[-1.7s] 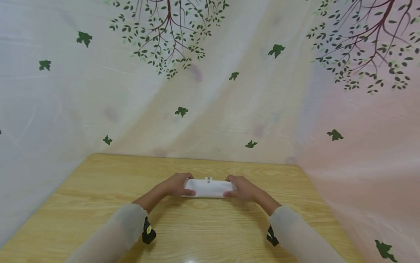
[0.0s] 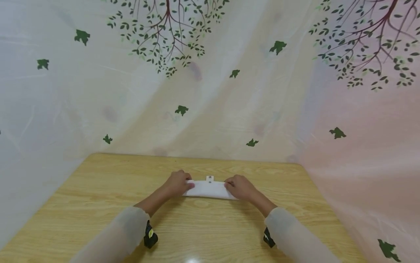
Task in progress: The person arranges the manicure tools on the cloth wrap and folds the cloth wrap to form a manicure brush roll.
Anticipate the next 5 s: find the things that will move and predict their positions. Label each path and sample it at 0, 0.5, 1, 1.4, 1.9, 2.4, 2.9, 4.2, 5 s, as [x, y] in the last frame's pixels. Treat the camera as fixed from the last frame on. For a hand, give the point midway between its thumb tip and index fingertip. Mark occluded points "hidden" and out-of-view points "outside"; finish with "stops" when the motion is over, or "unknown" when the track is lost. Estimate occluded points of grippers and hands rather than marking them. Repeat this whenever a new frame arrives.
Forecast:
left hand: [194, 183] [203, 188] [204, 188] stops
right hand: [225, 184] [224, 184] [214, 176] [212, 177] [212, 177] [211, 178] [210, 179] [213, 176] [212, 183]

